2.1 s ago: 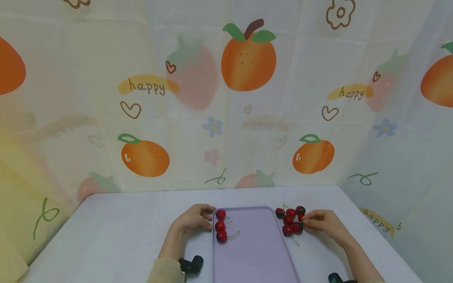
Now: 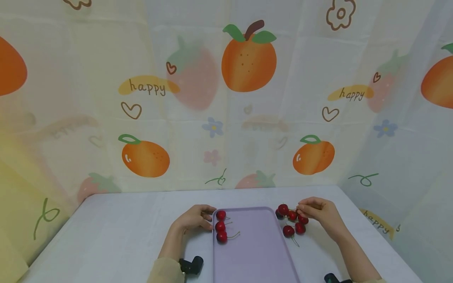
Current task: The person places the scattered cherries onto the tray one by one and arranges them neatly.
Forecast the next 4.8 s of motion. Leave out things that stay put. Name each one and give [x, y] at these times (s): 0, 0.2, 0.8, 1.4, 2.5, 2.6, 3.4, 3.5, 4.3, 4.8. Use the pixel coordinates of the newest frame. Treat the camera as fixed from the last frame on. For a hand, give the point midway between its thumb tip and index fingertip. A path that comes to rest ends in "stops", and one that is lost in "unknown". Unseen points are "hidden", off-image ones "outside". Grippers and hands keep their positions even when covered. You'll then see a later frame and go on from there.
red cherry with stem: [283, 209] [280, 206] [268, 202] [254, 205] [235, 223] [233, 225] [225, 242] [224, 244] [224, 250] [224, 252]
right hand: [294, 205] [291, 202] [281, 197] [266, 200] [246, 215] [245, 217] [235, 231] [235, 233] [233, 239] [233, 240]

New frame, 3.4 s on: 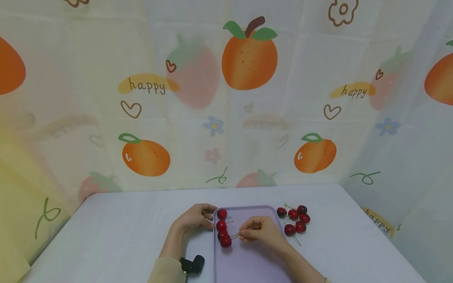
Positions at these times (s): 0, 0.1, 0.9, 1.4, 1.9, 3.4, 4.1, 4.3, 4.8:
red cherry with stem: [226, 241] [225, 244] [225, 249] stops
right hand: [237, 230] [236, 232] [235, 238] [234, 239] [235, 238] [266, 211] [291, 216] [292, 219] [294, 230]

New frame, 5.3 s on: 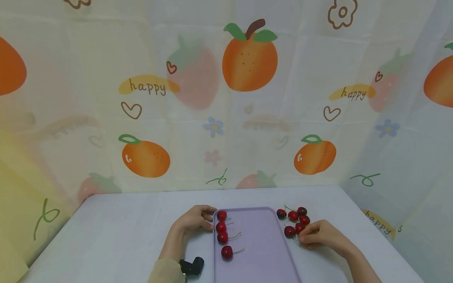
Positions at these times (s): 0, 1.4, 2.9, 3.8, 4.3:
red cherry with stem: [290, 232] [289, 231] [267, 220] [238, 231] [231, 247]
right hand: [294, 237] [291, 241] [274, 227] [247, 235] [240, 249]

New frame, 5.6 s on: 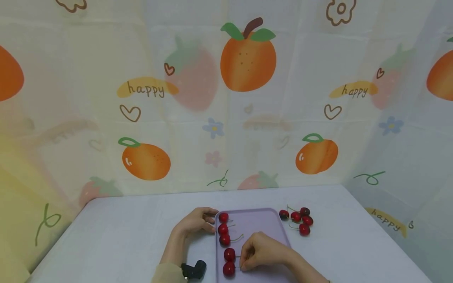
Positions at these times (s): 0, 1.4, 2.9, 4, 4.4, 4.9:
right hand: [237, 266] [237, 265] [293, 195] [297, 208] [298, 208] [301, 204]

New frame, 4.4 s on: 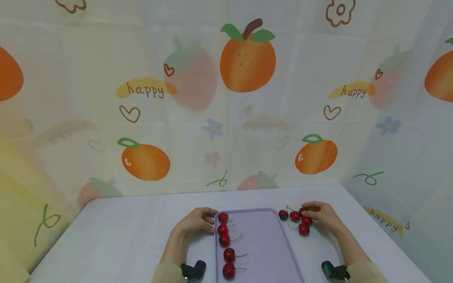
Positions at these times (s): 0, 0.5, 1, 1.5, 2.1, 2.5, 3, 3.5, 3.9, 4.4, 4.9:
dark red cherry with stem: [304, 211] [306, 207] [305, 200] [292, 195] [275, 196] [260, 203] [249, 210] [245, 217] stops
right hand: [297, 208] [300, 204] [299, 195] [289, 190] [271, 193] [256, 200] [245, 206] [241, 212] stops

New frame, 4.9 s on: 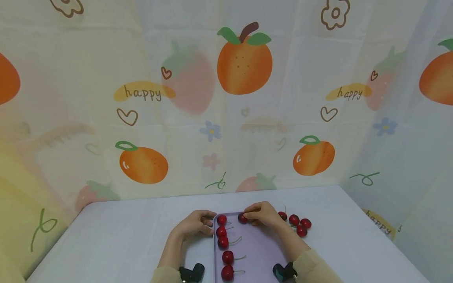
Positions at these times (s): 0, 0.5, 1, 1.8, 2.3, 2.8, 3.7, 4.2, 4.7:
right hand: [240, 213] [243, 213] [257, 202] [295, 202] [303, 213] [301, 218] [299, 222] [299, 221] [302, 216]

